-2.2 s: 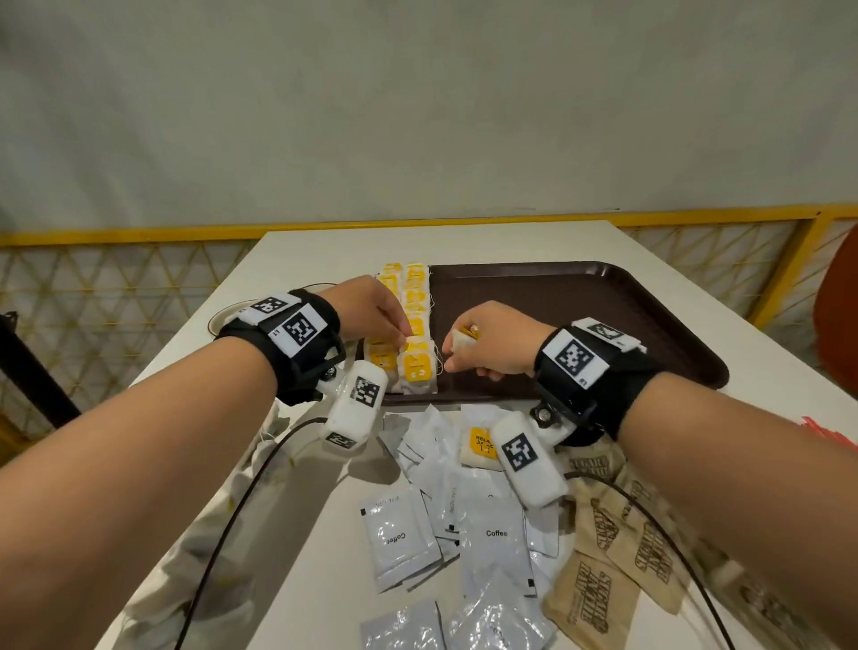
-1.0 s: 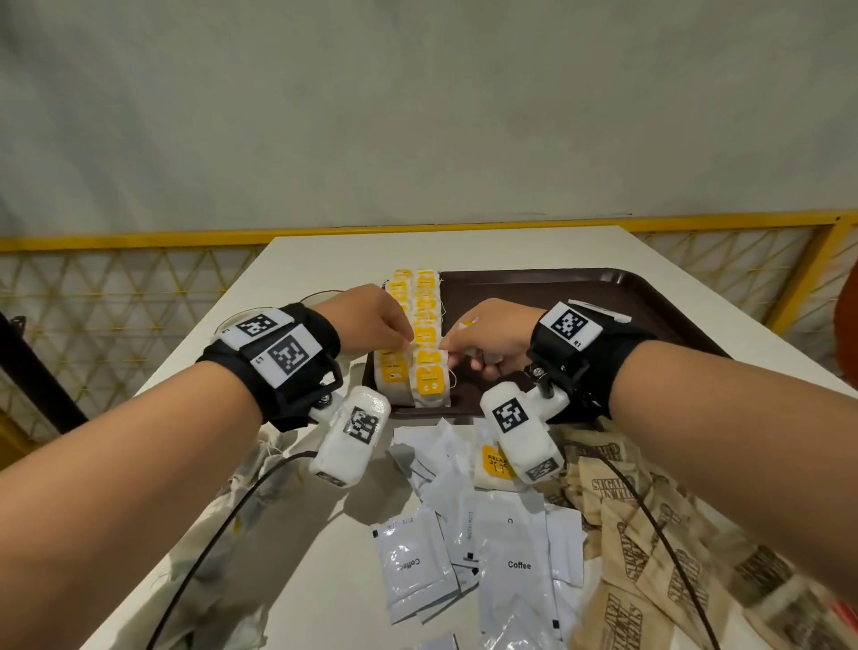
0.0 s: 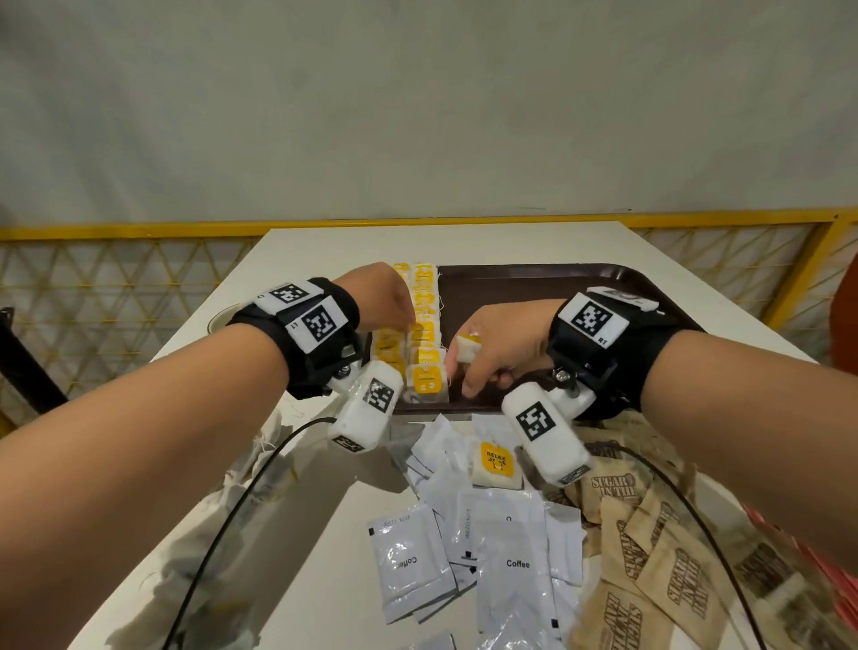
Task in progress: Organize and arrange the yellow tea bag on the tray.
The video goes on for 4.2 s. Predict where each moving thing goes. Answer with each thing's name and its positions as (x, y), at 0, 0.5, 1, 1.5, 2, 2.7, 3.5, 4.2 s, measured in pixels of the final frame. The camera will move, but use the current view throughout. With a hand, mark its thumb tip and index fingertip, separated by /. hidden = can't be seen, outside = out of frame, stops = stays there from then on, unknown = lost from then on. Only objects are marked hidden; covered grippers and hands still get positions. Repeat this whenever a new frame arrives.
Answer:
left hand: (413, 322)/(412, 323) (409, 355)/(406, 344) (391, 381)/(398, 360) (415, 336)/(414, 338) (418, 341)/(418, 343) (418, 347)/(432, 341) (420, 332)/(410, 331) (418, 319)/(403, 319)
right hand: (462, 395)/(453, 383) (427, 381)/(460, 377) (423, 392)/(461, 370) (427, 391)/(462, 373) (425, 392)/(456, 382) (426, 391)/(454, 386) (431, 388)/(460, 383) (432, 380)/(465, 383)

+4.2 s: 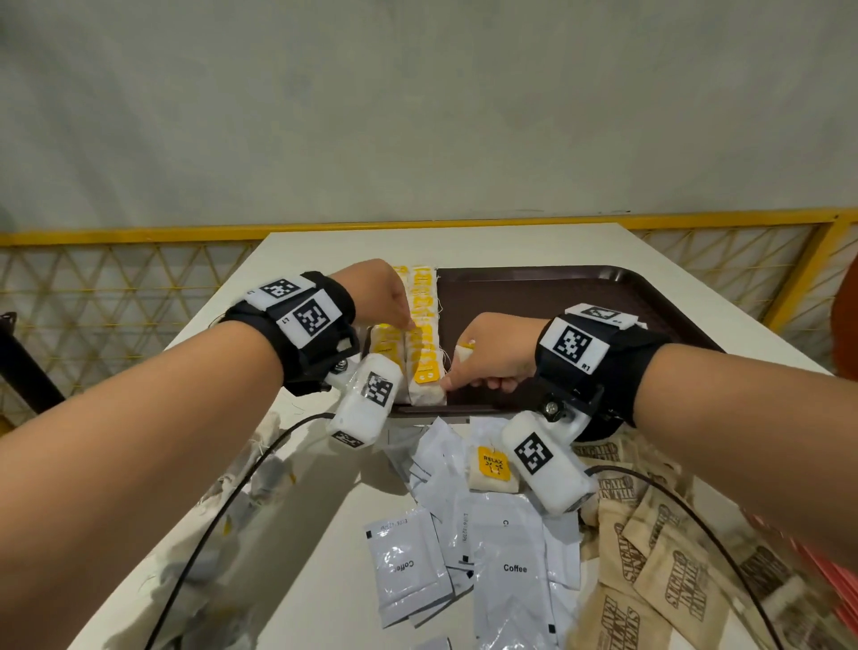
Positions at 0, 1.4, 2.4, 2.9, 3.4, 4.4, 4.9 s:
yellow-tagged tea bag: (464, 352) (461, 320) (496, 415) (529, 325) (491, 351) (490, 360) (498, 359)
yellow-tagged tea bag: (492, 468) (492, 468) (488, 465) (474, 372) (452, 370) (444, 363) (476, 334)
left hand: (416, 322)/(401, 322) (414, 350)/(408, 348) (458, 405)/(466, 411) (485, 383)/(481, 346) (432, 375)/(455, 375) (429, 346)/(440, 347) (411, 348)/(426, 320)
right hand: (430, 383)/(463, 386) (442, 339)/(448, 342) (484, 485)/(478, 449) (481, 347)/(482, 347) (476, 326)/(435, 337) (439, 369)/(456, 355) (480, 337)/(490, 332)

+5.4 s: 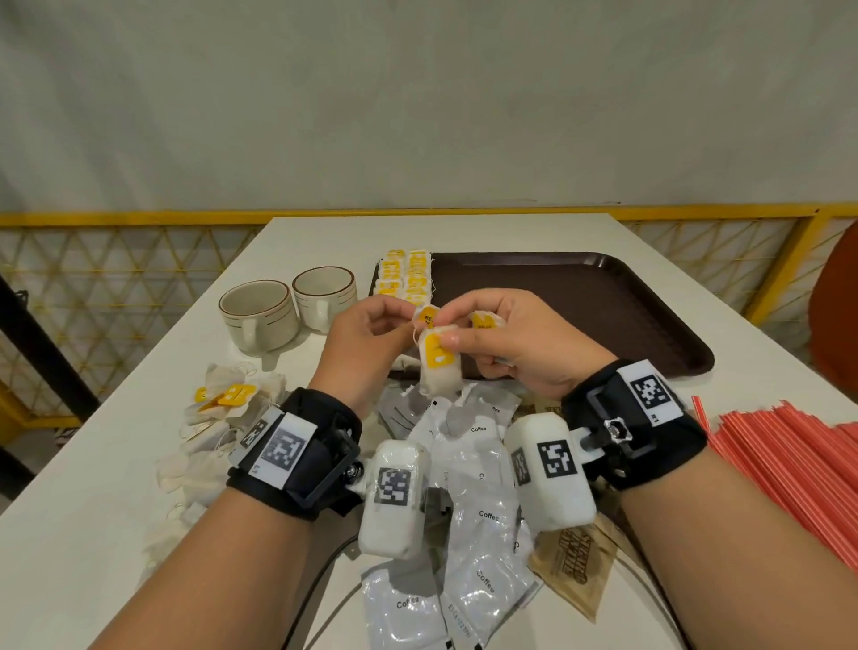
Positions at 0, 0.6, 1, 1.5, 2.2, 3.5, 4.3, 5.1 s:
yellow-tagged tea bag: (485, 322) (492, 313) (494, 335) (472, 321) (457, 259) (446, 243) (441, 248) (441, 248)
yellow-tagged tea bag: (440, 359) (444, 335) (440, 338) (434, 337) (436, 333) (448, 265) stops
yellow-tagged tea bag: (426, 319) (428, 342) (433, 363) (429, 363) (436, 358) hidden hidden hidden
left hand: (423, 321)/(422, 316) (427, 316)/(429, 311) (433, 333)/(446, 323) (427, 333)/(436, 322) (430, 327)/(429, 291) (441, 246)/(441, 241) stops
right hand: (443, 339)/(440, 328) (448, 315)/(453, 314) (473, 309)/(445, 294) (465, 296)/(462, 298) (462, 247)/(464, 242) (454, 255)/(449, 249) (450, 259)/(452, 250) (459, 246)/(454, 243)

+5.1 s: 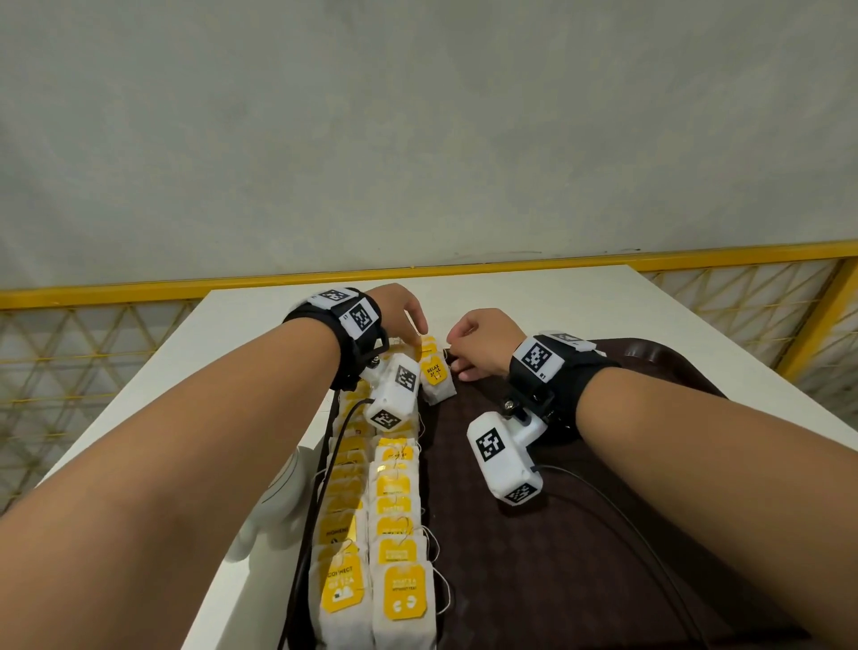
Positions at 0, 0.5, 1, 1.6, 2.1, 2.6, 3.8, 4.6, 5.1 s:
left hand: (419, 342)/(423, 333) (433, 337)/(412, 340) (427, 351)/(416, 346) (422, 332)/(417, 323) (239, 101)/(240, 91) outside outside outside outside
right hand: (454, 345)/(448, 344) (444, 384)/(452, 379) (435, 390)/(450, 378) (450, 383)/(439, 366) (303, 415)/(273, 395) outside outside (494, 626)/outside outside

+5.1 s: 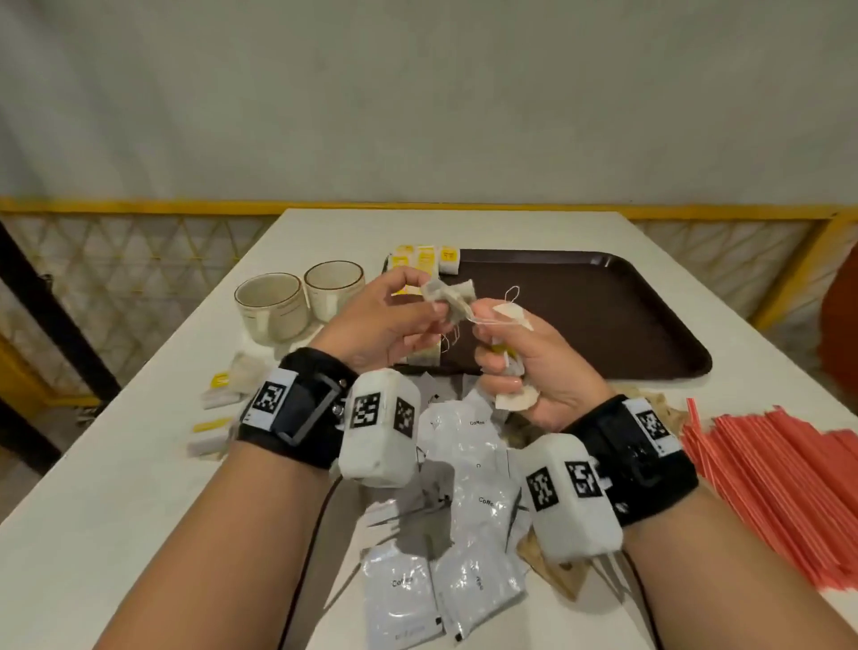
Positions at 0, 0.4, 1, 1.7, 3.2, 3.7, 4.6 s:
bunch of tea bags: (511, 351) (508, 342) (485, 366) (488, 377) (533, 335) (510, 340) (509, 334)
yellow-tagged tea bag: (449, 296) (445, 325) (440, 377) (439, 393) (422, 320) (427, 319) (446, 337)
yellow-tagged tea bag: hidden hidden hidden hidden (486, 327) (461, 358) (459, 344)
left hand: (442, 310)/(435, 290) (439, 333)/(435, 313) (435, 378)/(447, 365) (436, 398)/(447, 395) (413, 315)/(406, 299) (419, 314)/(419, 295) (455, 321)/(457, 313)
right hand: (476, 316)/(469, 307) (472, 325)/(464, 310) (450, 400)/(422, 351) (447, 417)/(449, 398) (495, 310)/(487, 304) (467, 343)/(467, 338) (469, 326)/(466, 325)

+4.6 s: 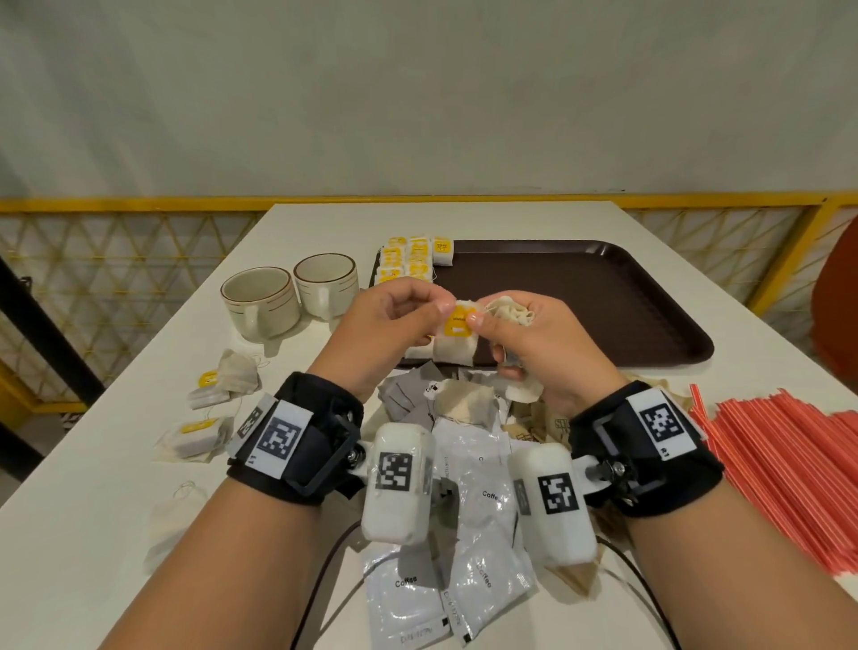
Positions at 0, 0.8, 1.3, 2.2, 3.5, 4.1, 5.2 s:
bunch of tea bags: (509, 322) (529, 315) (500, 326) (504, 325) (522, 323) (530, 304) (487, 332)
yellow-tagged tea bag: (444, 326) (413, 338) hidden hidden hidden hidden hidden
yellow-tagged tea bag: (457, 334) (417, 326) (443, 340) (448, 313) (460, 306) (434, 324) (456, 301)
yellow-tagged tea bag: (465, 402) (472, 329) (458, 323) (456, 344) (467, 338) (436, 337) hidden
left hand: (453, 309)/(454, 301) (400, 314)/(421, 310) (454, 314)/(462, 319) (445, 316)/(444, 305) (479, 321)/(481, 322) (434, 315)/(453, 311) (493, 336)/(481, 309)
right hand: (467, 315)/(464, 313) (484, 329)/(490, 332) (471, 343)/(462, 342) (457, 340)/(462, 332) (514, 287)/(512, 300) (485, 307)/(491, 307) (503, 270)/(441, 308)

